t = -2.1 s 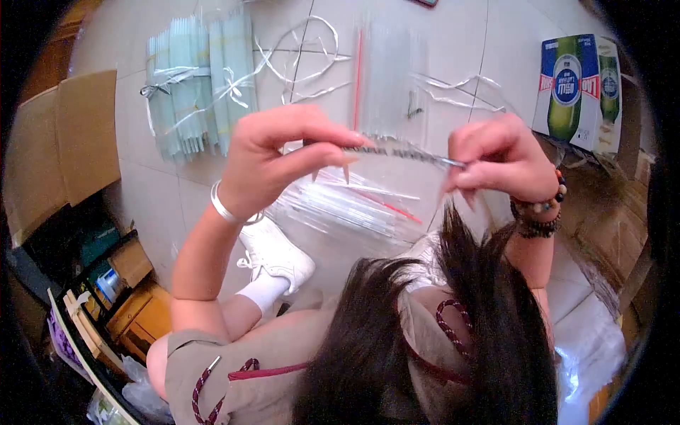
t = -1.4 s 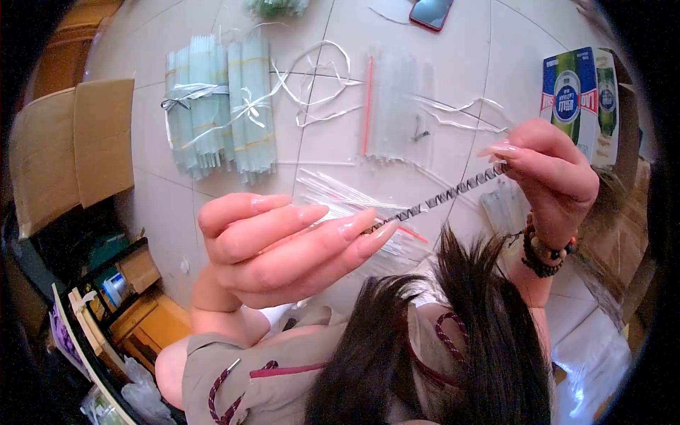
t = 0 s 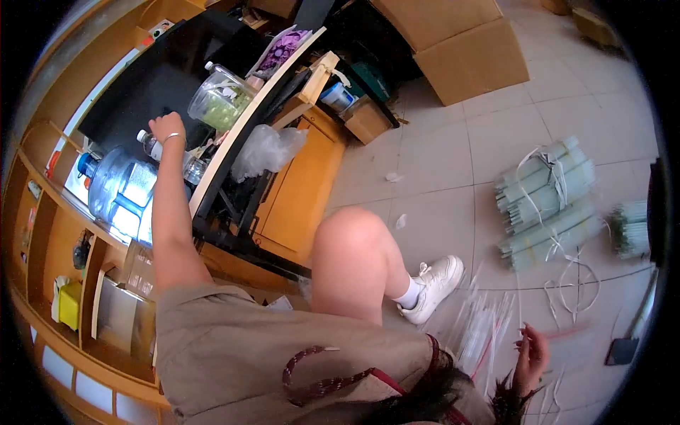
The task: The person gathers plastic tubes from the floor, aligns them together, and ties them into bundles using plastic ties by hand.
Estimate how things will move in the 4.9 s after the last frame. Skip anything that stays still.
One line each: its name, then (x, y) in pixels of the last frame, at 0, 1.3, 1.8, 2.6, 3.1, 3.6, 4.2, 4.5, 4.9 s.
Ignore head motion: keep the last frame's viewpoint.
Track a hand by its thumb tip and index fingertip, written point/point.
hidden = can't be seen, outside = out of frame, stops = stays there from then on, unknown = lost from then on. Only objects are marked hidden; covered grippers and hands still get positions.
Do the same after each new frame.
small bunch of clear plastic tubes: (478, 335) (478, 335) (475, 329) (487, 318) (506, 316) (489, 351) (563, 370) (567, 370) (548, 382)
left hand: (173, 120)/(174, 124) (425, 334)/(416, 329) (456, 298)/(430, 291) (479, 342)/(473, 334) (500, 354)/(510, 329) (510, 352)/(521, 337) (558, 373)/(555, 362) (559, 377)/(558, 365) (563, 368)/(565, 355)
right hand: (528, 339)/(528, 328) (489, 402)/(497, 400) (501, 363)/(505, 362) (462, 348)/(480, 337) (500, 343)/(523, 329) (511, 344)/(522, 334) (543, 376)/(554, 379) (548, 379)/(547, 386) (530, 394)/(521, 405)

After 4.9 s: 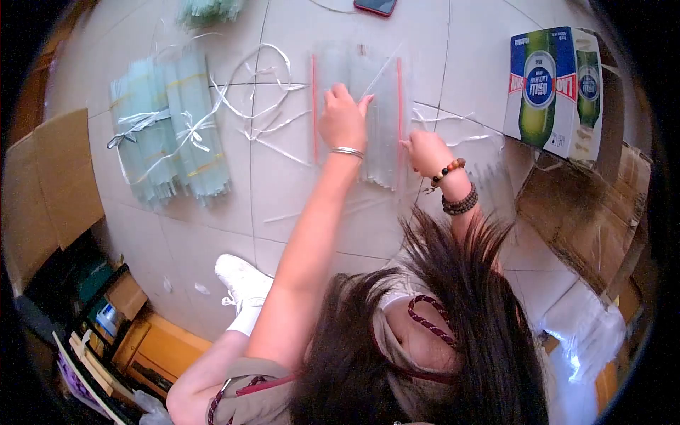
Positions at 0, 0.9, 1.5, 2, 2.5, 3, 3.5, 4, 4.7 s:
white plastic tie ribbon: (441, 117) (441, 117) (441, 117) (441, 117) (441, 117) (441, 117) (441, 117) (441, 117) (428, 111)
single clear plastic tube: (297, 217) (297, 217) (273, 256) (261, 227) (373, 89) (402, 113) (435, 164) (363, 126) hidden
left hand: (365, 96)/(343, 97) (276, 167)/(281, 157) (178, 239)/(180, 232) (267, 276)/(261, 279) (273, 234)/(267, 230) (337, 104)/(329, 119) (345, 95)/(314, 131) (342, 102)/(332, 122) (309, 91)/(305, 79)
right hand: (398, 142)/(414, 151) (408, 147)/(434, 154) (345, 227)/(336, 221) (325, 230)/(326, 228) (380, 131)/(382, 135) (381, 138)/(389, 144) (407, 136)/(408, 163) (385, 104)/(401, 118) (446, 128)/(445, 104)

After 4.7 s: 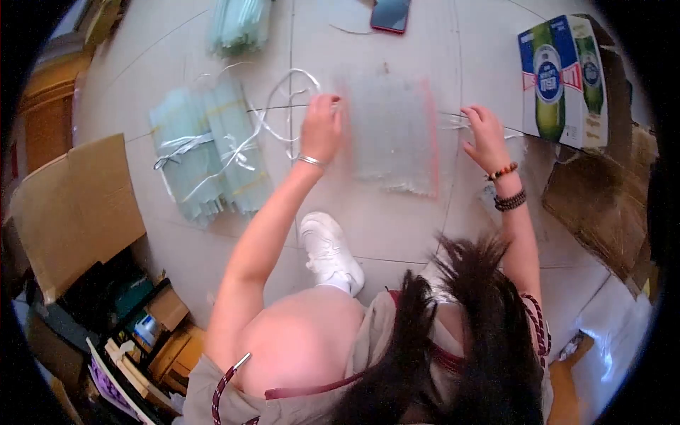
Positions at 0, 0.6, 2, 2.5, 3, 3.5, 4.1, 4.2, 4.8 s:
large bundle of clear plastic tubes: (389, 133) (389, 133) (389, 133) (399, 132) (412, 165) (412, 146) (401, 102) (402, 113) (405, 134)
white plastic tie ribbon: (452, 119) (316, 105) (316, 112) (341, 108) (356, 111) (402, 101) (418, 119) (421, 124) (422, 125)
white plastic tie ribbon: (285, 104) (274, 104) (318, 121) (346, 114) (336, 104) (392, 83) (332, 98) (321, 96) (352, 106)
left hand: (342, 111)/(337, 101) (230, 93)/(231, 98) (297, 102)/(302, 109) (324, 105)/(341, 102) (428, 130)/(427, 121) (400, 75)/(409, 78) (447, 167)/(455, 146) (457, 178)/(463, 157) (320, 109)/(325, 112)
right hand: (468, 134)/(465, 112) (470, 129)/(469, 122) (459, 92)/(463, 89) (444, 92)/(434, 80) (408, 100)/(393, 71) (417, 115)/(407, 111) (411, 122)/(393, 111) (400, 137)/(384, 128) (424, 118)/(424, 127)

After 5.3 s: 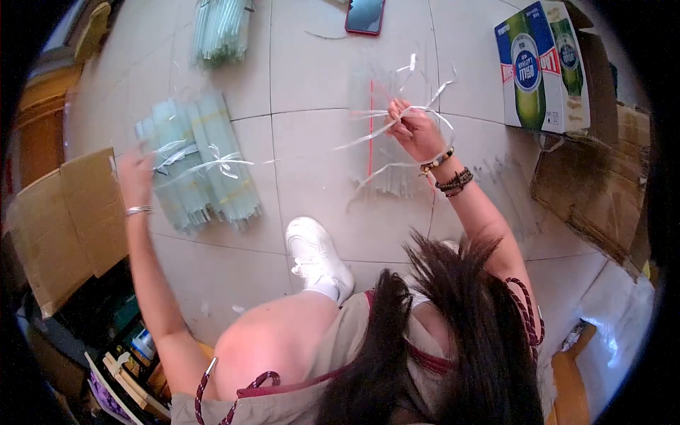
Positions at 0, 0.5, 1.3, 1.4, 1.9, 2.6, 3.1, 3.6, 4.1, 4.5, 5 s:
large bundle of clear plastic tubes: (385, 136) (385, 133) (387, 136) (387, 136) (397, 138) (404, 139) (399, 136) (393, 137) (386, 135) (391, 136) (398, 129)
white plastic tie ribbon: (398, 117) (381, 109) (381, 112) (383, 112) (390, 102) (414, 111) (418, 111) (426, 112) (428, 114) (425, 112) (419, 113)
white plastic tie ribbon: (159, 175) (160, 188) (163, 209) stops
left hand: (151, 158)/(145, 149) (198, 129)/(215, 130) (364, 136)/(363, 119) (376, 130)/(371, 120) (379, 119)/(386, 94) (402, 74)/(413, 79) (400, 84)/(411, 86) (404, 89)/(414, 89) (405, 94)/(414, 94) (392, 96)/(404, 96) (382, 99)/(395, 105)
right hand: (396, 110)/(396, 117) (401, 106)/(398, 111) (393, 110)/(387, 116) (393, 110)/(386, 116) (423, 86)/(415, 84) (443, 191)/(453, 171) (431, 191)/(435, 177) (412, 192)/(415, 168) (397, 156)/(397, 131) (423, 146)/(428, 129) (400, 161)/(405, 152)

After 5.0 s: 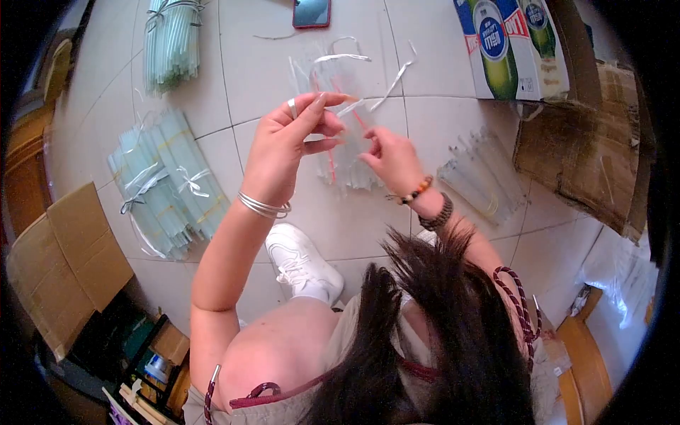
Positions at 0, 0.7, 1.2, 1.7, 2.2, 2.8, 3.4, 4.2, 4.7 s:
large bundle of clear plastic tubes: (342, 127) (321, 119) (326, 130) (327, 133) (346, 132) (334, 124) (336, 123) (329, 125) (328, 114)
white plastic tie ribbon: (367, 104) (341, 102) (335, 106) (336, 106) (341, 106) (355, 110) (347, 106) (351, 104) (332, 123)
left hand: (321, 97)/(340, 100) (280, 93)/(305, 94) (281, 95)/(308, 93) (288, 98)/(314, 96) (293, 105)/(319, 103) (309, 119)/(333, 117) (290, 105)/(314, 102) (298, 103)/(324, 99) (281, 131)/(305, 133)
right hand: (365, 155)/(370, 144) (406, 101)/(404, 95) (345, 147)/(353, 145) (342, 209)/(339, 206) (398, 194)/(416, 168) (375, 179)/(381, 157) (370, 190)/(371, 160) (345, 128)/(356, 120) (344, 128)/(333, 115)

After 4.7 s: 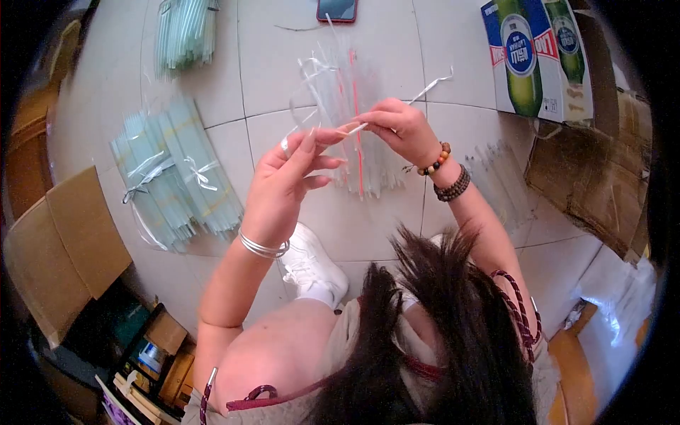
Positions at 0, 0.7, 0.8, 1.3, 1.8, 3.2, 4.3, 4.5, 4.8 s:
large bundle of clear plastic tubes: (356, 117) (360, 120) (359, 120) (346, 118) (334, 134) (340, 134) (307, 133) (306, 140) (310, 138)
white plastic tie ribbon: (359, 127) (371, 117) (370, 118) (353, 153) (303, 169) (350, 170) (315, 137) (320, 136) (342, 146)
left hand: (310, 133)/(334, 137) (315, 138)/(339, 144) (316, 134)/(341, 140) (321, 165)/(334, 146) (294, 241)/(319, 199) (343, 190)/(349, 184) (393, 176)/(395, 163) (393, 215)/(395, 177) (347, 238)/(342, 206)
right hand: (368, 131)/(358, 117) (418, 110)/(422, 95) (405, 124)/(401, 98) (368, 145)/(360, 140) (380, 159)/(366, 155) (365, 207)/(384, 164) (334, 157)/(337, 133) (360, 149)/(349, 144) (355, 172)/(346, 166)

